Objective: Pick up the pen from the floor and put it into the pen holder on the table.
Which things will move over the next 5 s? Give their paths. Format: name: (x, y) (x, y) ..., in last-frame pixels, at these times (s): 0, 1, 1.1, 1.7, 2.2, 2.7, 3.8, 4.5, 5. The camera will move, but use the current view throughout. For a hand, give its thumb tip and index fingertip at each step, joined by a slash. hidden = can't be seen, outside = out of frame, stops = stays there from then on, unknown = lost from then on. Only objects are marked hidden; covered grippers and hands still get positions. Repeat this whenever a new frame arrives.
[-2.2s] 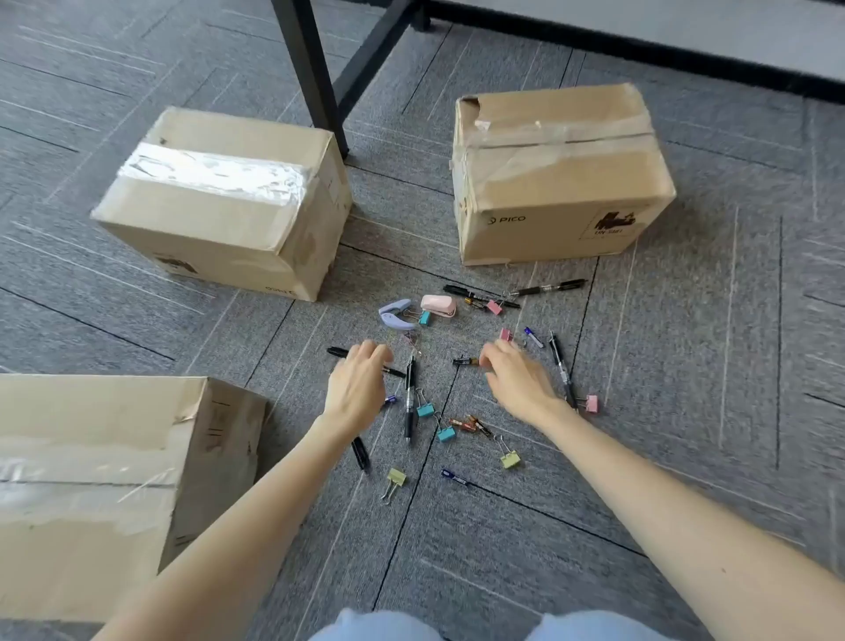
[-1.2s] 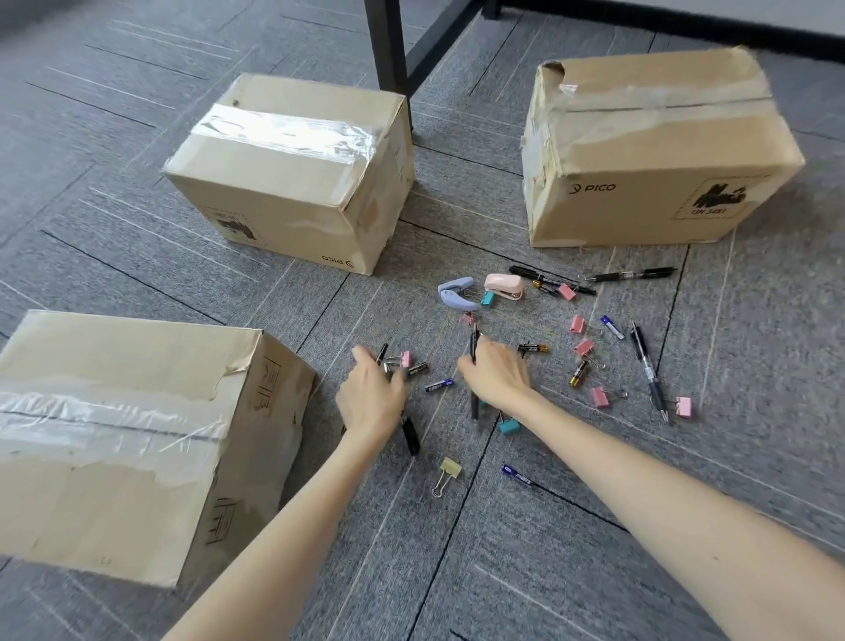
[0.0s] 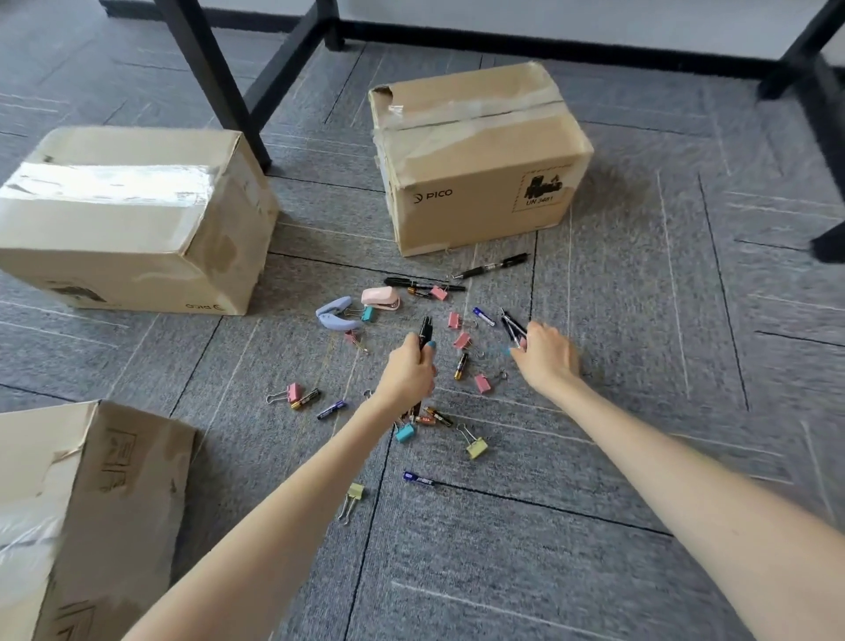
black pen: (421, 357) (407, 277) (405, 276) (404, 249) outside hidden hidden hidden outside
black gel pen: (518, 330) (479, 262) (472, 262) (458, 241) outside hidden hidden hidden outside
left hand: (429, 342)/(427, 355) (414, 274)/(413, 270) (412, 273)/(416, 267) (413, 245)/(401, 249) outside unknown
right hand: (514, 348)/(530, 344) (500, 278)/(495, 252) (496, 272)/(487, 248) (471, 247)/(484, 227) outside unknown

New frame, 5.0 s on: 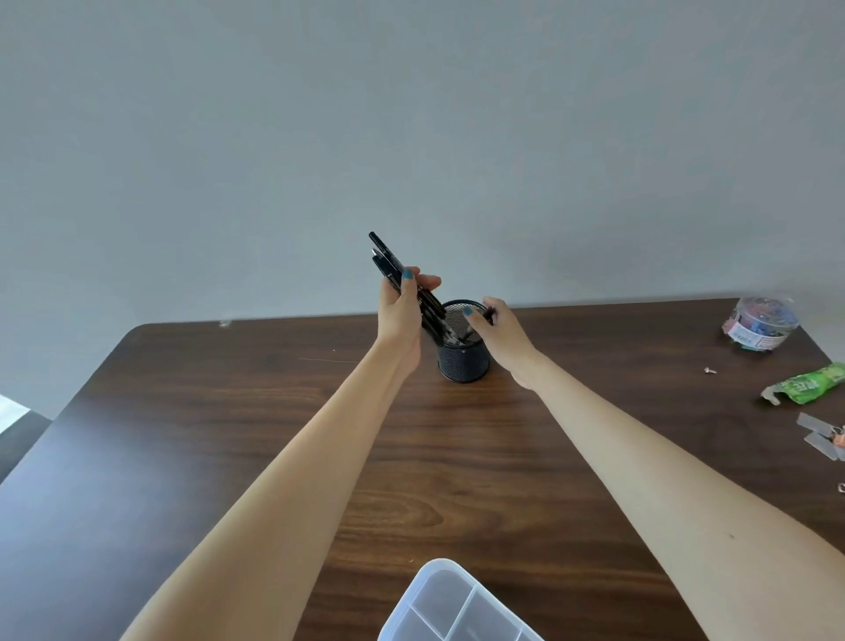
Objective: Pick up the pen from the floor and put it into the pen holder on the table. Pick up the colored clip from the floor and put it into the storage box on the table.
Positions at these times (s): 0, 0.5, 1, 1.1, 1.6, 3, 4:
black pen: (412, 291) (430, 294) (443, 333) (443, 333) (437, 325) hidden hidden
black mesh pen holder: (463, 344) (463, 344) (463, 344) (459, 347) (451, 336) (216, 594) hidden
left hand: (408, 272)/(419, 273) (434, 293)/(443, 285) (473, 337)/(418, 278) (473, 350)/(410, 298) (447, 342)/(425, 319) outside outside
right hand: (462, 305)/(470, 311) (483, 312)/(473, 315) (480, 330)/(475, 318) (475, 347)/(475, 321) (468, 340)/(471, 319) outside outside

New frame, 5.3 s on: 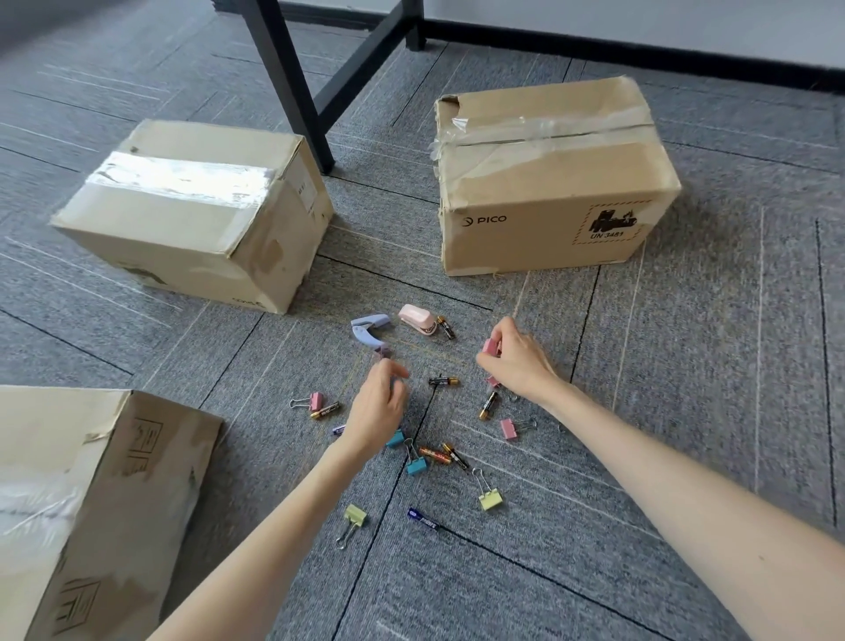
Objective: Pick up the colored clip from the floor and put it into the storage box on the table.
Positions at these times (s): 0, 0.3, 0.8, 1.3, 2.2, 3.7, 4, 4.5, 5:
blue binder clip: (395, 437) (393, 433) (390, 426) (387, 417) hidden hidden hidden hidden hidden
left hand: (400, 376)/(406, 378) (411, 396)/(373, 397) (389, 408)/(370, 402) (393, 399)/(406, 415) (435, 450)/(396, 445) unknown
right hand: (482, 355)/(491, 343) (489, 364)/(498, 376) (483, 381)/(508, 354) (481, 364)/(489, 377) (517, 435)/(509, 417) unknown

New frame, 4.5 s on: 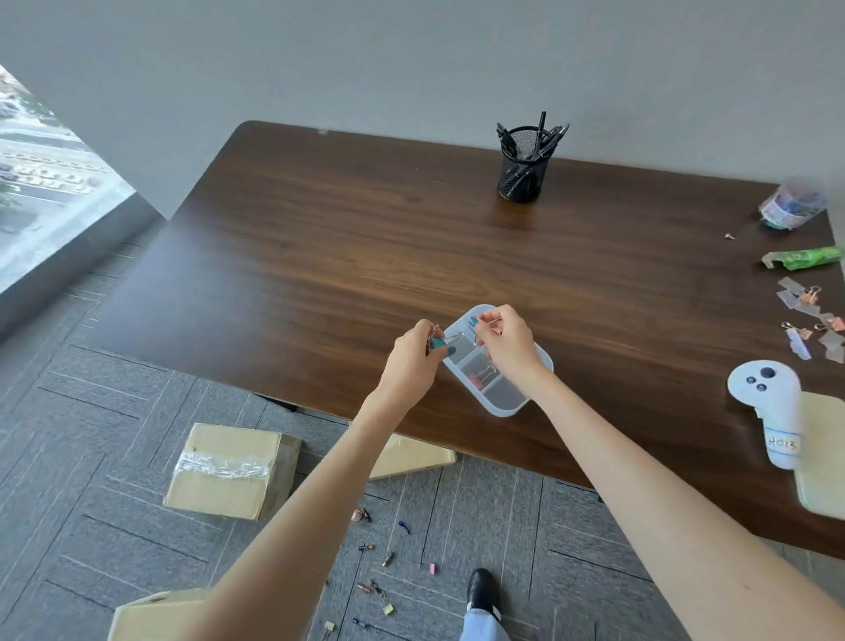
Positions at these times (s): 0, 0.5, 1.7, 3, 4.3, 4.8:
pink binder clip: (488, 326) (487, 334) (483, 370) stops
blue binder clip: (434, 344) (446, 341) (462, 330) (456, 348) stops
left hand: (447, 343)/(439, 336) (459, 346)/(444, 334) (453, 335)/(466, 311) (262, 611)/(269, 589) (305, 571)/(306, 567) (307, 593)/(309, 581)
right hand: (477, 321)/(483, 315) (478, 338)/(474, 323) (493, 361)/(501, 344) (311, 599)/(310, 592) (356, 571)/(355, 569) (376, 606)/(383, 579)

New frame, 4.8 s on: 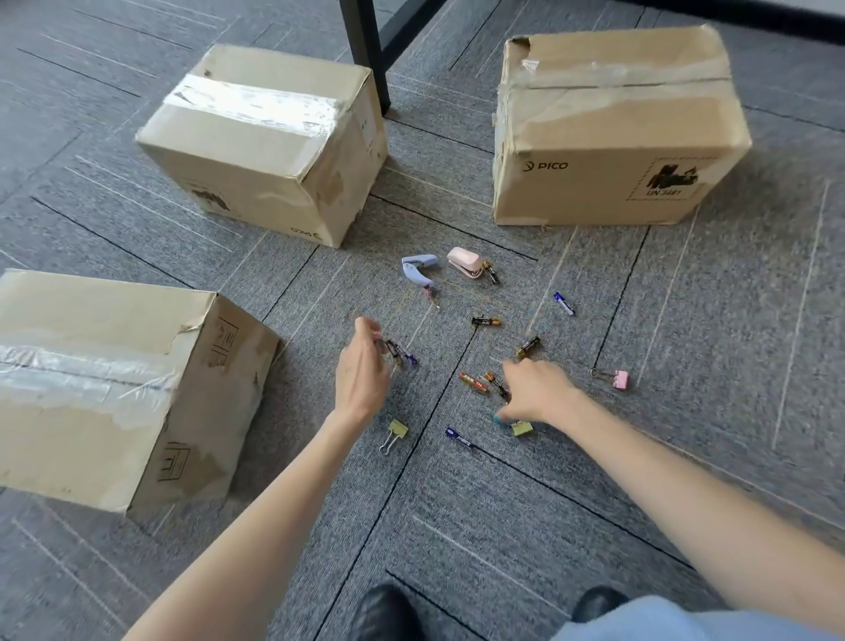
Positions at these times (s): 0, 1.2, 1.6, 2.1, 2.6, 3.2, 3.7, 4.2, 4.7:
yellow binder clip: (397, 430) hidden hidden (518, 244) hidden hidden hidden hidden hidden
left hand: (368, 354)/(378, 334) (512, 360)/(509, 373) (534, 350)/(537, 358) (514, 231)/(529, 223) unknown
right hand: (497, 416)/(513, 377) (584, 379)/(577, 370) (638, 389)/(612, 356) (630, 256)/(620, 262) unknown

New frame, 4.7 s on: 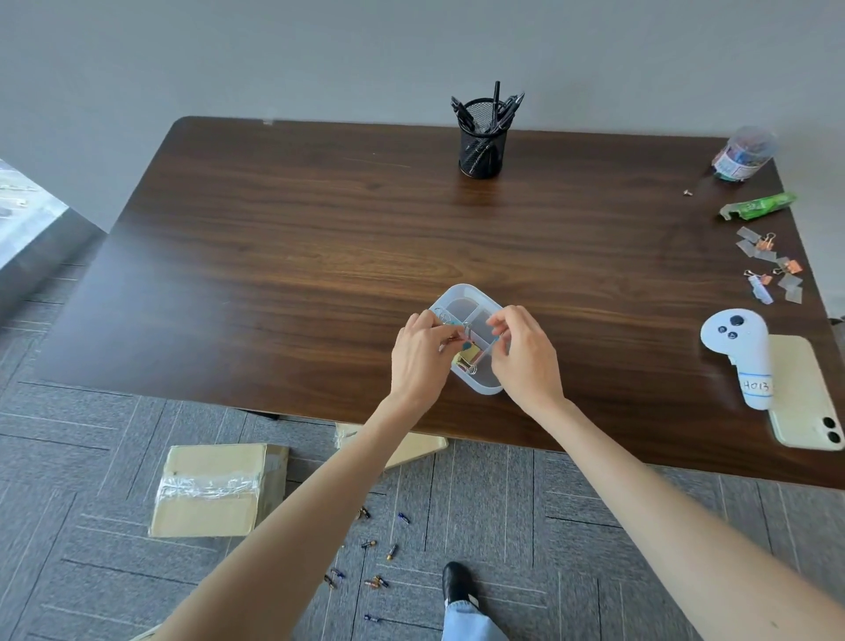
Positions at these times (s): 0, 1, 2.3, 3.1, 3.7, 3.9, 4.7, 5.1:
yellow binder clip: (462, 353) (452, 385) hidden hidden hidden hidden hidden hidden
black and gold battery: (368, 543) (368, 543) (370, 543) (341, 548) hidden hidden hidden hidden
left hand: (462, 338)/(461, 330) (360, 457)/(356, 441) (367, 548)/(363, 534) (335, 569)/(341, 557) (327, 577)/(315, 578) (326, 578)/(323, 574) (373, 623)/(371, 604) (363, 611)/(359, 605)
right hand: (497, 341)/(493, 326) (419, 464)/(406, 455) (405, 528)/(396, 510) (387, 560)/(387, 548) (383, 569)/(377, 572) (375, 581)/(381, 575) (373, 579)/(378, 581) (361, 589)/(368, 578)

